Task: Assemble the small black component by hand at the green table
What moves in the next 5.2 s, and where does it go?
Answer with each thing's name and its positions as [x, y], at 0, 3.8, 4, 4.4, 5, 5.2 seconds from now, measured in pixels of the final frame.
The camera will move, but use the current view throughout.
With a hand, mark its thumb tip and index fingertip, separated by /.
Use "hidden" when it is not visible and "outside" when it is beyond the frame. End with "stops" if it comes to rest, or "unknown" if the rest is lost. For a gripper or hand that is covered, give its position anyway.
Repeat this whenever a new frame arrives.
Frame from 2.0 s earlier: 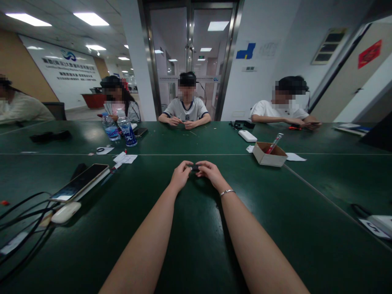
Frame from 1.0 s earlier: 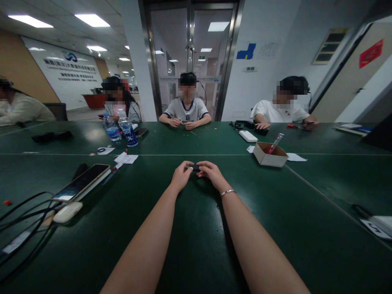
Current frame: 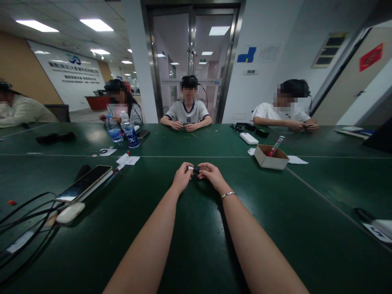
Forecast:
small silver metal piece: [190, 168] hidden hidden [193, 167] [181, 167] [181, 169]
left hand: [192, 169]/[193, 167] [199, 178]/[202, 172] [199, 179]/[201, 175] [191, 167]/[192, 165] [179, 162]/[183, 162] [181, 164]/[183, 160]

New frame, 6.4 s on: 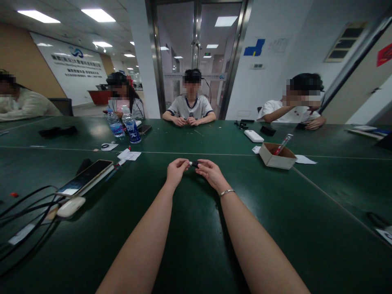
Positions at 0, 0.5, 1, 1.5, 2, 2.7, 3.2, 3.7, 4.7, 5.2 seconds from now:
left hand: [190, 161]/[189, 161] [190, 161]/[189, 164] [189, 160]/[187, 167] [187, 160]/[186, 170] [187, 160]/[186, 171] [189, 161]/[189, 173] [191, 164]/[193, 165] [191, 162]/[192, 168] [193, 164]/[193, 162] [193, 164]/[192, 166]

